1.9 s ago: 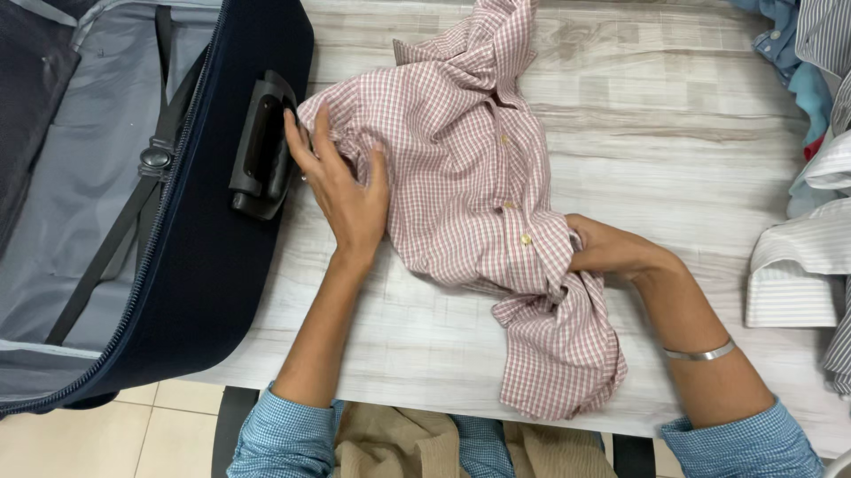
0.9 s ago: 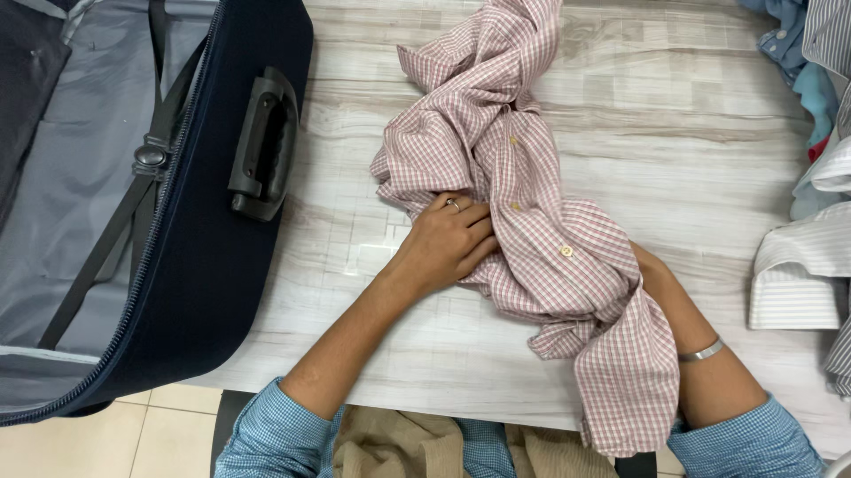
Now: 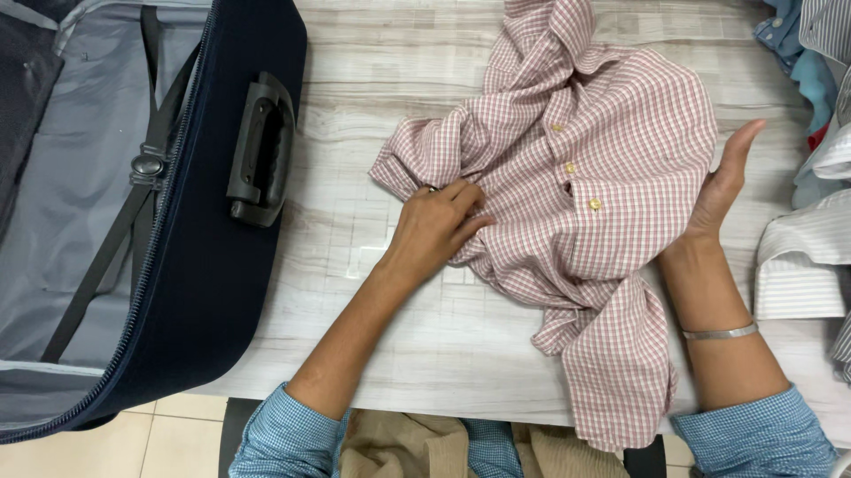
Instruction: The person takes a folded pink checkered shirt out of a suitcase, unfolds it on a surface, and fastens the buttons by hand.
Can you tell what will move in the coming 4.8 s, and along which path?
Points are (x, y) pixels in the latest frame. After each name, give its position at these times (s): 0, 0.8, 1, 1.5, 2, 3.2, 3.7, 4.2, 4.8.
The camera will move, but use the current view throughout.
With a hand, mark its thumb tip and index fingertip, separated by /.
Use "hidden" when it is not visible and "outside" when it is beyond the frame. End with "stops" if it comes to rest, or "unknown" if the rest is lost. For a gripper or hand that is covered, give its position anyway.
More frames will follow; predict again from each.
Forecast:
pink checkered shirt: (578, 199) (492, 195) (506, 183) (532, 177) (542, 189) (496, 238) (496, 306) stops
left hand: (492, 221)/(476, 206) (433, 196)/(434, 143) (436, 182)/(414, 190) (521, 279)/(494, 189) (461, 201)/(430, 134) (472, 214)/(443, 229) (476, 295)/(463, 295) (514, 264)/(509, 182) (455, 216)/(482, 194)
right hand: (758, 123)/(663, 92) (523, 237)/(541, 172) (562, 186)/(568, 161) (560, 211)/(538, 200) (661, 149)/(629, 143) (601, 233)/(565, 209) (610, 250)/(592, 245) (577, 196)/(573, 151) (564, 206)/(550, 152)

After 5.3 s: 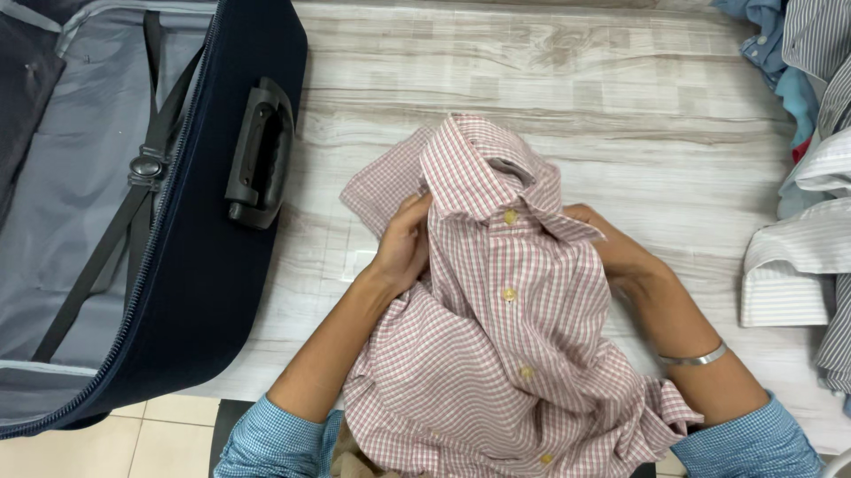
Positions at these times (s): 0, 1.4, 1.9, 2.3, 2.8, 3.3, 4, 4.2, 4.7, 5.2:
pink checkered shirt: (505, 319) (521, 291) (519, 291) (506, 325) (503, 313) (506, 250) (493, 225) stops
left hand: (434, 193)/(465, 192) (494, 245)/(495, 206) (447, 210)/(422, 160) (421, 286)/(397, 241) (398, 199)/(396, 193) (479, 78)/(478, 53) (454, 137)/(465, 103) (455, 133)/(463, 107) (467, 132)/(464, 116) (461, 130)/(468, 113)
right hand: (541, 249)/(525, 232) (664, 167)/(697, 124) (669, 176)/(676, 148) (642, 215)/(627, 173) (734, 130)/(733, 120) (555, 74)/(585, 39) (468, 140)/(469, 131) (474, 127)/(473, 114) (466, 141)/(478, 122) (479, 123)/(481, 116)

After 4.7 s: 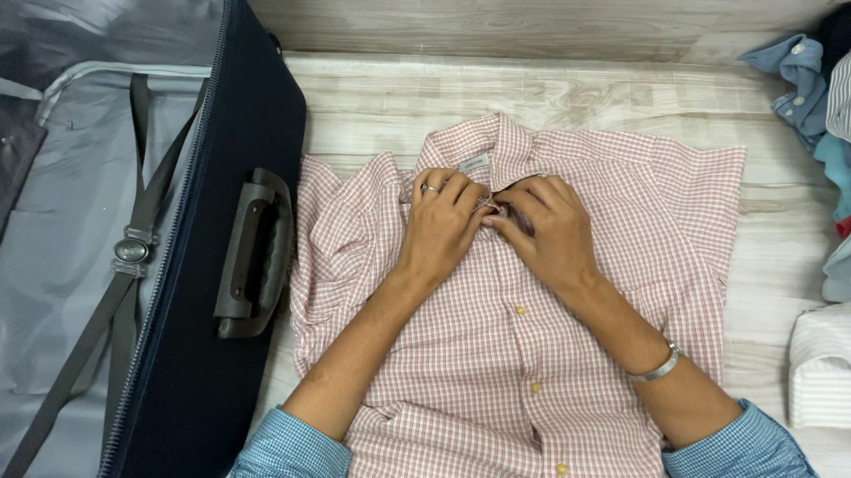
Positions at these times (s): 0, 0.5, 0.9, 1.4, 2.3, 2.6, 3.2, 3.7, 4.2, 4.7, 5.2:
pink checkered shirt: (521, 316) (521, 316) (522, 317) (522, 319) (521, 316) (522, 316) (522, 314) (526, 313) (527, 289) (536, 303) (529, 322)
left hand: (487, 208)/(484, 191) (481, 208)/(488, 188) (484, 209)/(483, 198) (489, 199)/(485, 190) (489, 195)/(478, 210) (482, 197)/(471, 211) (502, 206)/(492, 205) (496, 259)/(501, 214) (492, 186)/(480, 150) (484, 204)/(482, 162) (474, 247)/(489, 202)
right hand: (488, 221)/(501, 198) (503, 204)/(505, 195) (491, 213)/(499, 204) (502, 197)/(508, 195) (485, 221)/(496, 208) (486, 221)/(498, 211) (529, 173)/(541, 184) (504, 221)/(534, 194) (502, 164)/(526, 131) (528, 163)/(526, 159) (498, 239)/(498, 200)

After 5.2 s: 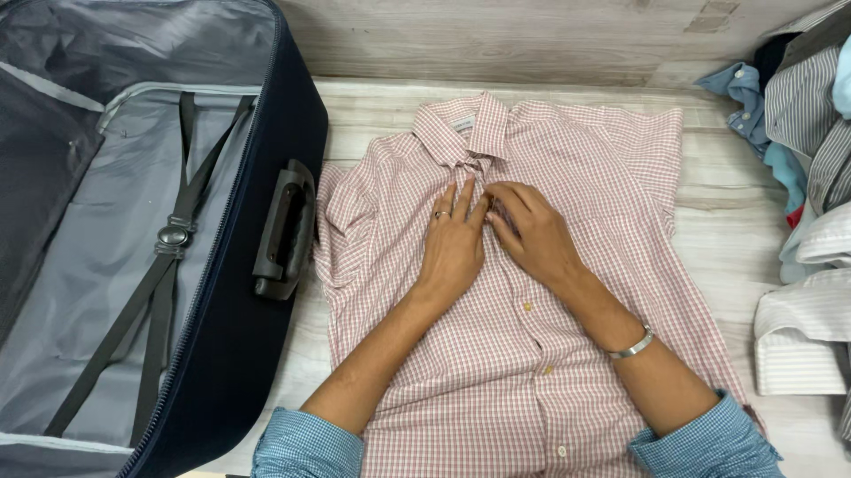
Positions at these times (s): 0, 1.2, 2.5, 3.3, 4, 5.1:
left hand: (471, 230)/(484, 191) (485, 211)/(481, 200) (494, 276)/(493, 230) (483, 246)/(501, 222) (494, 237)/(497, 218) (496, 240)/(498, 233)
right hand: (491, 218)/(491, 185) (499, 201)/(497, 200) (511, 232)/(514, 197) (504, 235)/(514, 224) (507, 235)/(513, 232) (511, 230)/(518, 232)

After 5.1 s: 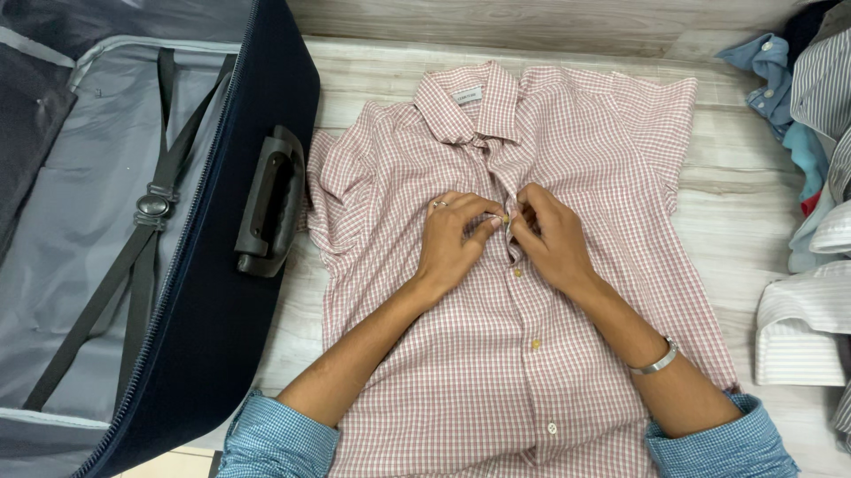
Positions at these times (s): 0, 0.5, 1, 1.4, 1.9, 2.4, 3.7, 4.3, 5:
left hand: (497, 222)/(500, 214) (520, 241)/(512, 233) (498, 288)/(507, 249) (510, 275)/(505, 232) (493, 248)/(504, 218) (493, 247)/(502, 232) (494, 248)/(494, 241) (502, 264)/(507, 257) (477, 228)/(474, 216)
right hand: (513, 212)/(521, 214) (539, 189)/(541, 195) (532, 221)/(531, 210) (526, 243)/(527, 196) (509, 237)/(523, 218) (513, 244)/(519, 231) (505, 247)/(506, 244) (515, 235)/(517, 233) (526, 220)/(529, 224)

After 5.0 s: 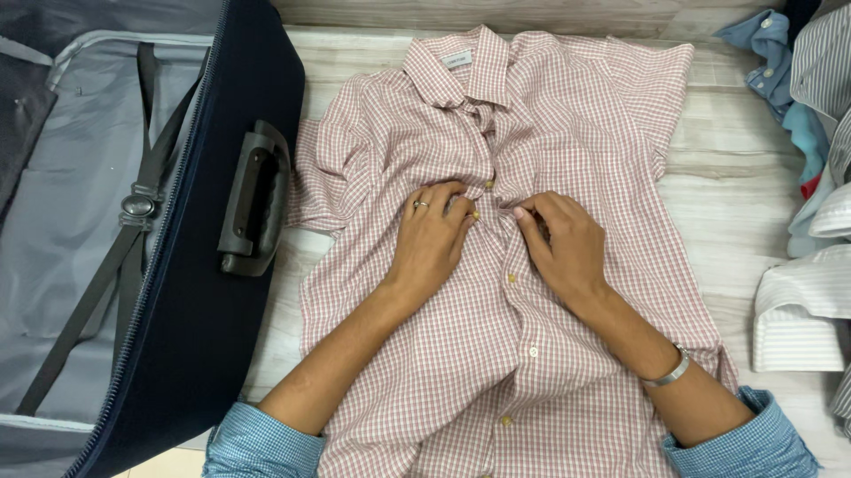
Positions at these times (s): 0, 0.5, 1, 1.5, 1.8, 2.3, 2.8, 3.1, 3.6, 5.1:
pink checkered shirt: (505, 252) (505, 261) (496, 275) (512, 276) (510, 282) (495, 253) (498, 240) (495, 262) (493, 278) (497, 264)
left hand: (471, 219)/(468, 207) (460, 243)/(469, 218) (459, 249)/(465, 226) (460, 240)/(461, 218) (429, 269)/(404, 245) (440, 154)/(407, 150) (424, 156)/(407, 129) (429, 214)/(415, 182) (438, 251)/(457, 221) (478, 237)/(479, 228)
right hand: (521, 210)/(524, 214) (658, 147)/(690, 148) (604, 100)/(617, 82) (724, 144)/(763, 113) (606, 247)/(646, 218) (560, 153)/(611, 140) (556, 139)/(622, 114) (551, 177)/(622, 143) (476, 245)/(473, 228) (494, 230)/(497, 228)

